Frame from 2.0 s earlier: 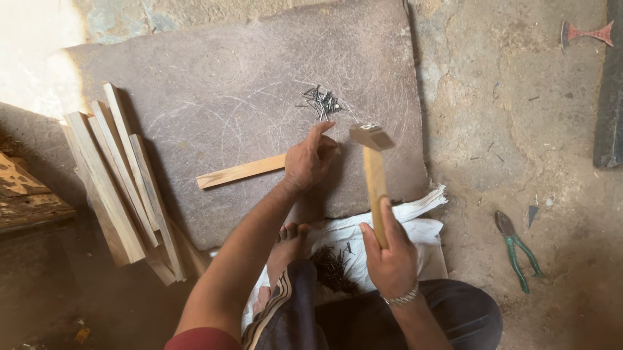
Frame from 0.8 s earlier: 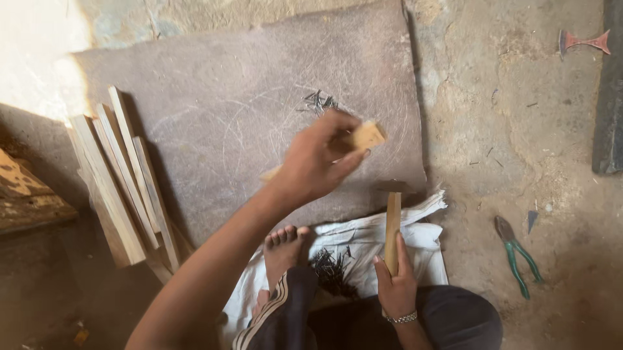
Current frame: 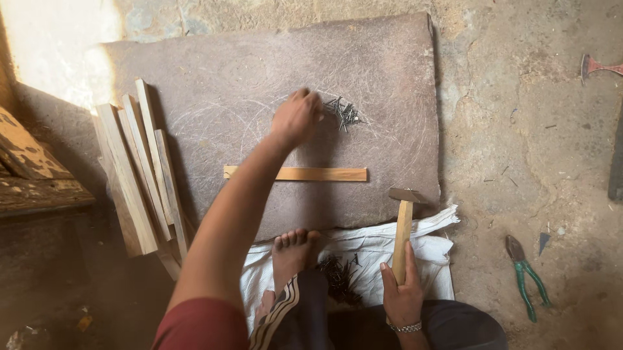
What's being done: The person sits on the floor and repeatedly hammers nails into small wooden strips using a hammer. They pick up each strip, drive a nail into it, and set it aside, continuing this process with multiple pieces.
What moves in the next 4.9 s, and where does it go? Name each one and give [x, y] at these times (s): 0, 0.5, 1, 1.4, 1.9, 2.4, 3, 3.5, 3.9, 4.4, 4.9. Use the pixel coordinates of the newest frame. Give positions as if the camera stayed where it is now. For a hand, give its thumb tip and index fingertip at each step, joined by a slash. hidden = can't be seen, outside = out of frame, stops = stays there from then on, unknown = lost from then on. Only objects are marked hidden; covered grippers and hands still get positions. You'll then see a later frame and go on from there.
wooden-handled hammer: [402, 243] [372, 200] [387, 242] [386, 242] [391, 205] [411, 203] [387, 243] [370, 234] [356, 239] [389, 228] [383, 226]
orange-tan wooden strip: [296, 174] [296, 174] [285, 173] [286, 171] [283, 167] [279, 168] [279, 169] [510, 89] [606, 101] stops
left hand: [319, 116]/[314, 112] [322, 123]/[324, 122] [346, 158]/[348, 154] [344, 157]/[348, 153] [346, 164]/[345, 134] [339, 161]/[335, 125] [304, 173]/[298, 159] [459, 118]/[452, 119] [398, 160]/[397, 142] [155, 186]/[125, 189] [184, 195]/[151, 192]
right hand: [381, 266]/[409, 245] [357, 230]/[382, 203] [368, 272]/[395, 247] [368, 272]/[394, 247] [372, 249]/[396, 223] [380, 243]/[407, 226] [371, 274]/[392, 253] [370, 249]/[383, 225] [382, 269]/[394, 242] [376, 262]/[391, 229] [373, 257]/[388, 228]

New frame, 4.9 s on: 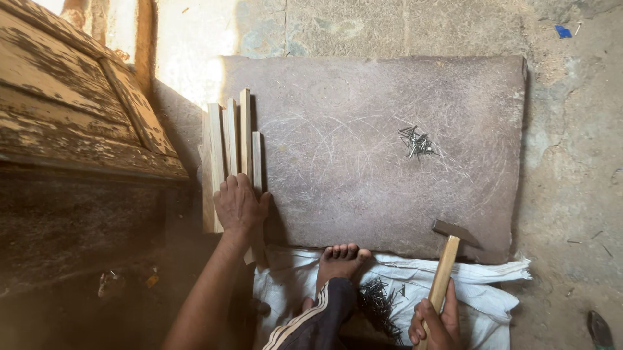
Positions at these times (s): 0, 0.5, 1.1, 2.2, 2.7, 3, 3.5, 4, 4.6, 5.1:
wooden-handled hammer: [442, 275] [440, 278] [449, 281] [445, 246] [438, 233] [451, 276] [453, 295] [452, 286] [460, 229] [462, 264]
narrow wooden strip: [258, 194] [270, 189] [370, 184] [359, 179] [359, 179] [359, 179] [358, 179] [357, 180] stops
left hand: [268, 195]/[246, 186] [268, 188]/[260, 187] [375, 180]/[376, 179] [408, 140]/[411, 129] [399, 186]/[401, 186] [399, 200]/[411, 201] [422, 186]/[426, 187] [425, 192]/[429, 190] [421, 195]/[425, 159] [415, 198]/[423, 167]
right hand: [425, 303]/[448, 279] [425, 301]/[446, 278] [434, 304]/[456, 283] [422, 270]/[457, 248] [417, 262]/[447, 237] [424, 299]/[460, 280] [424, 319]/[461, 300] [427, 308]/[462, 283] [434, 272]/[465, 250] [434, 297]/[467, 281]

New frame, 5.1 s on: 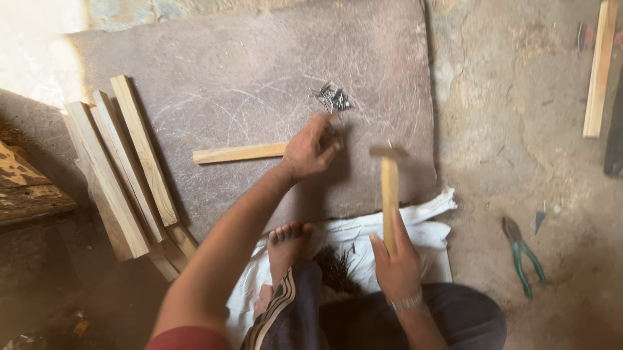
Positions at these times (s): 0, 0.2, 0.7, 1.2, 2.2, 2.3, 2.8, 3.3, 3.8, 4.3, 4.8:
wooden-handled hammer: [390, 199] [399, 236] [392, 226] [394, 224] [381, 228] [382, 229] [381, 229] [379, 229] [383, 194] [395, 189] [387, 232]
narrow wooden strip: [267, 151] [270, 151] [278, 146] [274, 148] stops
left hand: [335, 147]/[334, 113] [340, 140]/[348, 141] [231, 135]/[203, 123] [299, 93]/[297, 98] [331, 147]/[333, 145] [340, 146]/[338, 144] [339, 141]/[343, 137] [339, 142]/[343, 139] [339, 146]/[340, 111] [328, 143]/[330, 103] [315, 152]/[311, 127]
right hand: [374, 238]/[398, 213] [378, 262]/[404, 235] [373, 254]/[398, 229] [374, 252]/[401, 227] [365, 258]/[389, 229] [365, 259]/[390, 230] [363, 261]/[387, 233] [363, 260]/[387, 235] [364, 232]/[389, 207] [367, 229]/[392, 205] [368, 263]/[390, 234]

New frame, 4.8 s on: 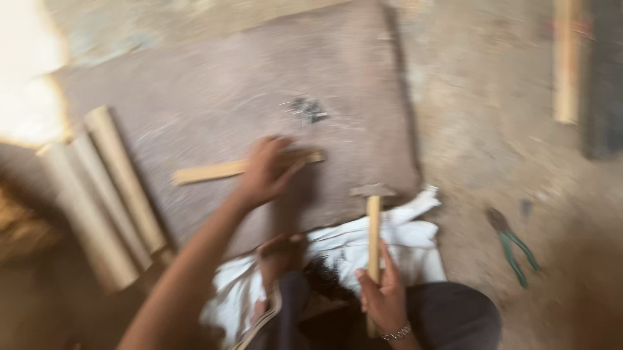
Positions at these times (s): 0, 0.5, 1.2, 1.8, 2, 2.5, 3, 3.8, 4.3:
wooden-handled hammer: [374, 238] [360, 238] [364, 229] [362, 228] [364, 230] [374, 225] [356, 205] [374, 235] [375, 235]
narrow wooden strip: [248, 167] [402, 67] hidden hidden hidden hidden [547, 37] stops
yellowish wooden strip: [127, 180] [127, 180] [117, 199] [186, 165] [281, 162] [272, 173] [272, 173] [261, 174] [261, 173]
left hand: [295, 168]/[288, 145] [382, 106]/[373, 101] [149, 208]/[127, 216] [186, 206]/[199, 198] [246, 195]/[249, 177] [275, 128]/[268, 126] [292, 119]/[296, 108] [329, 158]/[332, 155] [326, 155]/[332, 153]
right hand: [357, 271]/[377, 240] [352, 268]/[363, 242] [355, 263]/[368, 226] [355, 258]/[368, 225] [357, 258]/[373, 227] [357, 255]/[383, 227] [341, 235]/[362, 201] [359, 265]/[383, 235] [361, 265]/[384, 235]

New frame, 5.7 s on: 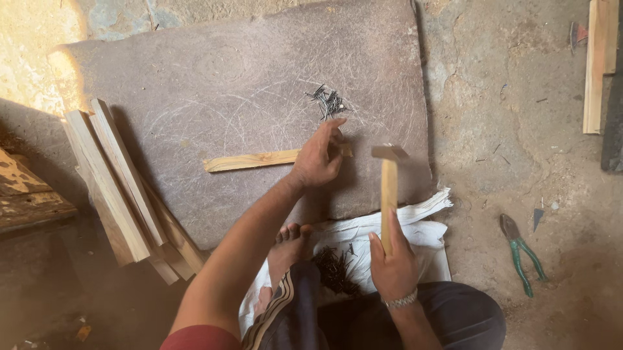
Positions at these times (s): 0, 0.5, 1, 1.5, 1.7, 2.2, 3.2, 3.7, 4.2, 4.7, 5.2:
wooden-handled hammer: [388, 202] [396, 236] [393, 233] [393, 233] [394, 232] [369, 214] [368, 212] [376, 220] [380, 233] [381, 231] [363, 189]
yellowish wooden strip: [277, 157] [340, 150] [281, 177] [275, 160] [275, 160] [275, 160] [275, 160] [275, 160] [274, 156] [272, 155] [266, 155]
left hand: [337, 154]/[343, 119] [338, 144]/[324, 107] [279, 194]/[269, 168] [314, 132]/[306, 137] [322, 126]/[316, 129] [313, 121]/[316, 124] [310, 122]/[312, 121] [323, 165]/[325, 162] [337, 149]/[341, 145] [338, 150]/[342, 146] [337, 153]/[337, 122]
right hand: [371, 237]/[394, 213] [376, 262]/[401, 237] [373, 258]/[399, 235] [374, 259]/[401, 235] [374, 259]/[400, 235] [354, 244]/[377, 217] [350, 242]/[373, 213] [357, 249]/[381, 221] [362, 264]/[386, 237] [362, 261]/[386, 234] [351, 225]/[370, 199]

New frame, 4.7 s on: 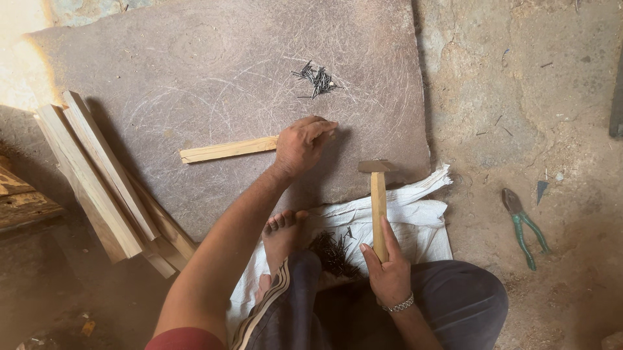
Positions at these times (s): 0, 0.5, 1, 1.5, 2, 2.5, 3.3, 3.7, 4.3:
wooden-handled hammer: [380, 214] [358, 173] [358, 173] [380, 225] [365, 204] [361, 198] [372, 202] [380, 208] [393, 203]
yellowish wooden strip: [255, 146] [247, 146] [249, 148] [257, 150] [516, 28] hidden hidden hidden hidden
pale wooden strip: [91, 181] [91, 181] [91, 181] [91, 181] hidden hidden [52, 219] [272, 150] [287, 146]
left hand: [330, 132]/[335, 127] [330, 135]/[327, 101] [318, 135]/[316, 97] [278, 156]/[281, 134] [441, 77]/[430, 81] [347, 130]/[344, 107] [46, 217]/[60, 210] [248, 167]/[254, 163] [307, 90]/[303, 90]
right hand: [362, 247]/[385, 217] [348, 211]/[366, 183] [354, 207]/[366, 186] [364, 259]/[385, 228] [358, 239]/[371, 211] [358, 235]/[368, 204] [362, 234]/[375, 196] [375, 235]/[372, 211] [375, 230]/[388, 209]

